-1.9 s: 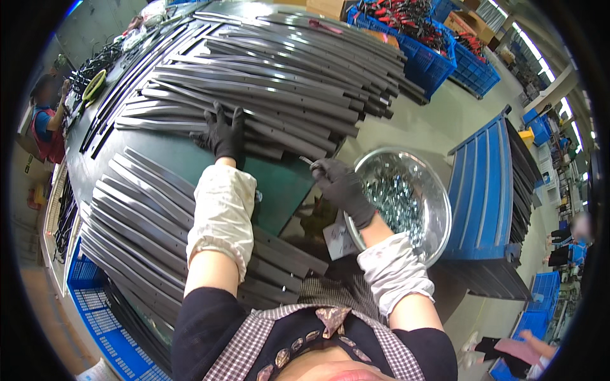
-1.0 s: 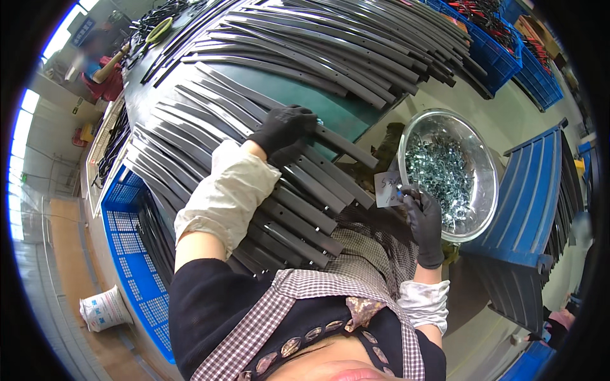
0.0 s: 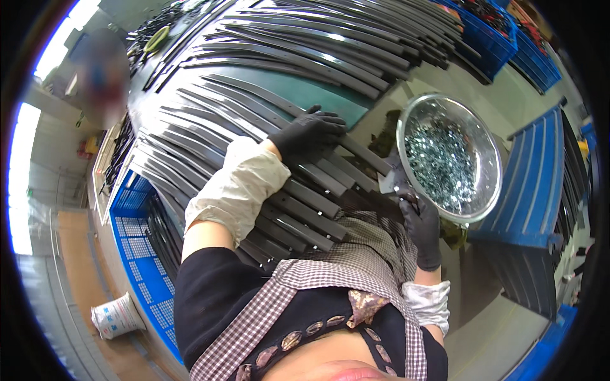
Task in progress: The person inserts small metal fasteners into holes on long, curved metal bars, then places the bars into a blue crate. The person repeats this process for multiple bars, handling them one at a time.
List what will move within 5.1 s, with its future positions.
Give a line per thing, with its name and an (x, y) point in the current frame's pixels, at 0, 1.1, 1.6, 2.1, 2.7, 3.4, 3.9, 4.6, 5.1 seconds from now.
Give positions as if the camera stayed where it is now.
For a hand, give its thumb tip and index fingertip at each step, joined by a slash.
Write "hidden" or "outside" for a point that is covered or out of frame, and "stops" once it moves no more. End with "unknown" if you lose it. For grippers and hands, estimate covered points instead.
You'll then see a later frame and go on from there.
long curved dark metal bar: (291, 110) (293, 107) (293, 107) (293, 107) (289, 110) (285, 111) (284, 111) (273, 111) (275, 112)
long curved dark metal bar: hidden hidden hidden hidden (299, 64) (299, 64) (299, 64) (299, 64) (275, 61)
thin metal insertion tool: (402, 194) (382, 209) (398, 202) (396, 197) (395, 192) (389, 176) (390, 184) (441, 183) hidden
left hand: (337, 142)/(342, 138) (343, 235)/(372, 208) (373, 204)/(378, 198) (365, 188)/(376, 184) (336, 142)/(342, 133) (334, 142)/(340, 136) (334, 145)/(341, 137) (327, 130)/(330, 128) (324, 92)/(333, 77)
right hand: (403, 203)/(399, 193) (378, 228)/(380, 199) (391, 219)/(392, 193) (388, 214)/(388, 195) (394, 200)/(402, 181) (390, 178)/(392, 172) (395, 192)/(398, 194) (435, 182)/(443, 180) (441, 191)/(441, 187)

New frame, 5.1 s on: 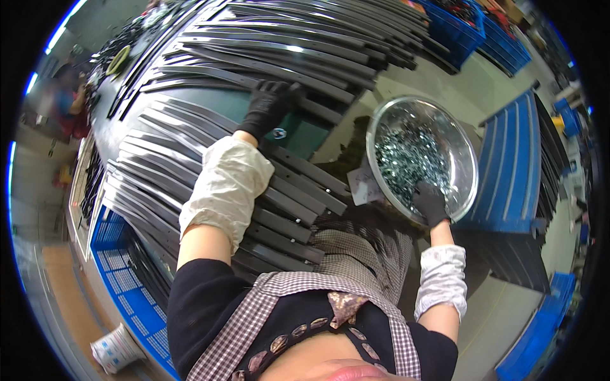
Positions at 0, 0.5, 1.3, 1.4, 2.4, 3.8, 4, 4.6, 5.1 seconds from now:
long curved dark metal bar: (235, 80) (242, 106) (266, 111) (267, 111) (275, 113) (271, 116) (269, 114) (244, 130) (243, 126)
thin metal insertion tool: hidden hidden (400, 182) (387, 186) (383, 168) (375, 166) (371, 161) hidden hidden
left hand: (288, 106)/(297, 90) (307, 126)/(312, 119) (328, 145)/(334, 138) (330, 148)/(339, 141) (339, 155)/(351, 137) (335, 152)/(343, 138) (335, 147)/(341, 136) (340, 152)/(350, 142) (327, 168)/(339, 159)
right hand: (417, 194)/(416, 189) (423, 191)/(427, 189) (401, 187)/(396, 189) (388, 194)/(381, 194) (383, 181)/(386, 171) (382, 171)/(382, 171) (374, 167)/(376, 166) (411, 181)/(418, 166) (412, 190)/(416, 175)

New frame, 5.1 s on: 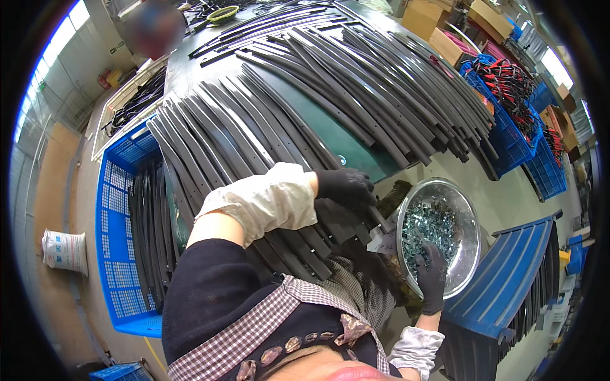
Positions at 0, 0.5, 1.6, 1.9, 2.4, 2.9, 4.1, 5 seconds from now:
long curved dark metal bar: (311, 138) (293, 128) (298, 121) stops
bundle of curved dark metal bars: (238, 152) (238, 152) (238, 152) (238, 152) (238, 152) (232, 171) (233, 179) (208, 181)
left hand: (361, 208)/(373, 205) (347, 218)/(356, 209) (345, 325)/(338, 314) (273, 340)/(268, 330) (220, 301)/(218, 290) (215, 241)/(197, 233) (203, 232)/(196, 226) (184, 230)/(176, 223)
right hand: (418, 258)/(426, 247) (423, 240)/(424, 230) (435, 302)/(432, 287) (337, 320)/(330, 303) (275, 276)/(272, 256) (289, 213)/(304, 184) (279, 208)/(309, 176) (233, 209)/(244, 212)

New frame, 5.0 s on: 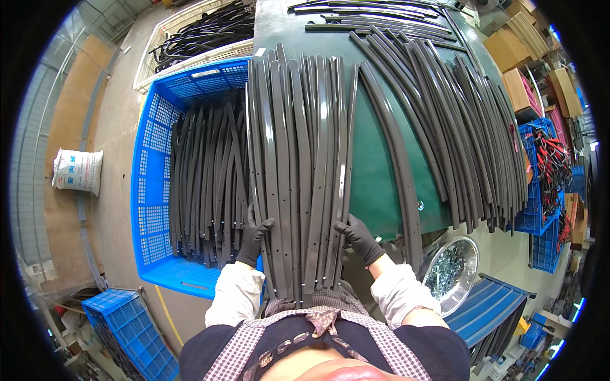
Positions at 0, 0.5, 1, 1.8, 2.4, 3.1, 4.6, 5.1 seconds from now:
long curved dark metal bar: (396, 154) (396, 154) (396, 154) (396, 154) (396, 154) (396, 154) (387, 170) (386, 167)
long curved dark metal bar: (404, 152) (404, 152) (404, 152) (404, 152) (404, 152) (404, 152) (396, 167) (393, 167)
bundle of curved dark metal bars: (300, 171) (287, 169) (261, 170) (228, 179) (232, 177) (221, 175) stops
left hand: (272, 219)/(255, 201) (264, 227)/(253, 206) (242, 240)/(250, 232) (212, 229)/(207, 220) (242, 228)/(226, 215) (230, 219)/(219, 209) (403, 253)/(402, 252) (398, 237)/(386, 233)
right hand: (335, 221)/(335, 218) (304, 230)/(316, 214) (273, 233)/(284, 218) (234, 222)/(235, 199) (294, 169)/(299, 145) (288, 171)/(296, 147) (411, 244)/(403, 249) (390, 272)/(382, 270)

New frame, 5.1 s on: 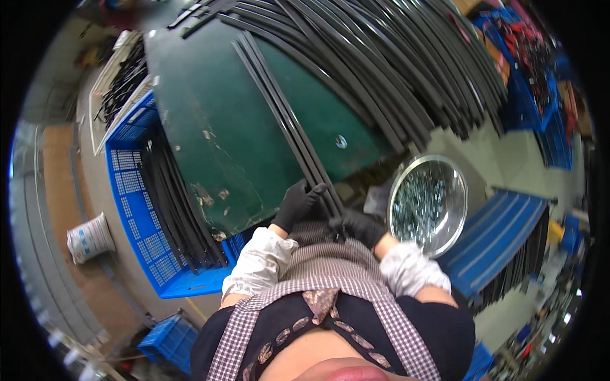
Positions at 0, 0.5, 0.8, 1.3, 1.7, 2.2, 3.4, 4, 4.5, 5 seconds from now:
long curved dark metal bar: (284, 121) (216, 123) (157, 170) (171, 220) (170, 213) (168, 212) (173, 215) (160, 215) (168, 208) (209, 185)
long curved dark metal bar: (293, 117) (222, 120) (160, 165) (172, 216) (171, 209) (170, 207) (175, 211) (162, 210) (172, 202) (214, 182)
left hand: (324, 185)/(318, 184) (249, 185)/(252, 174) (192, 218)/(200, 213) (224, 277)/(221, 273) (222, 269)/(219, 268) (218, 268)/(216, 268) (225, 264)/(226, 266) (209, 262)/(213, 265) (220, 267)/(219, 267) (237, 237)/(230, 236)
right hand: (329, 225)/(324, 223) (252, 245)/(266, 230) (230, 196)/(233, 171) (246, 133)/(256, 111) (246, 134)/(257, 112) (247, 135)/(256, 112) (250, 133)/(259, 110) stops

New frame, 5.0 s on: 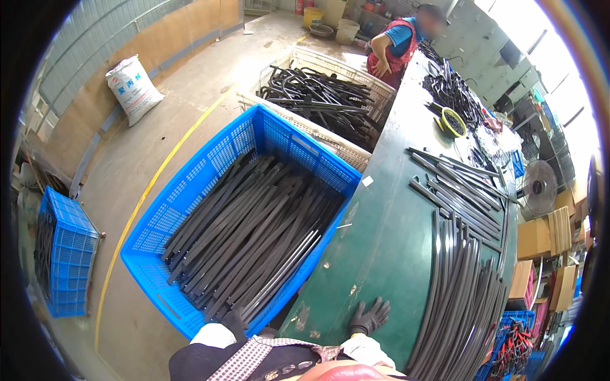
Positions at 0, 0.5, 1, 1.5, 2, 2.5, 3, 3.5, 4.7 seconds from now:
left hand: (247, 321)/(239, 309) (249, 314)/(244, 302) (234, 343)/(232, 333) (259, 375)/(258, 367) (230, 366)/(226, 361) (229, 355)/(226, 351) (241, 355)/(238, 351) (260, 376)/(256, 371) (417, 353)/(434, 347)
right hand: (361, 304)/(381, 298) (363, 301)/(382, 296) (329, 347)/(344, 336) outside outside outside outside outside outside

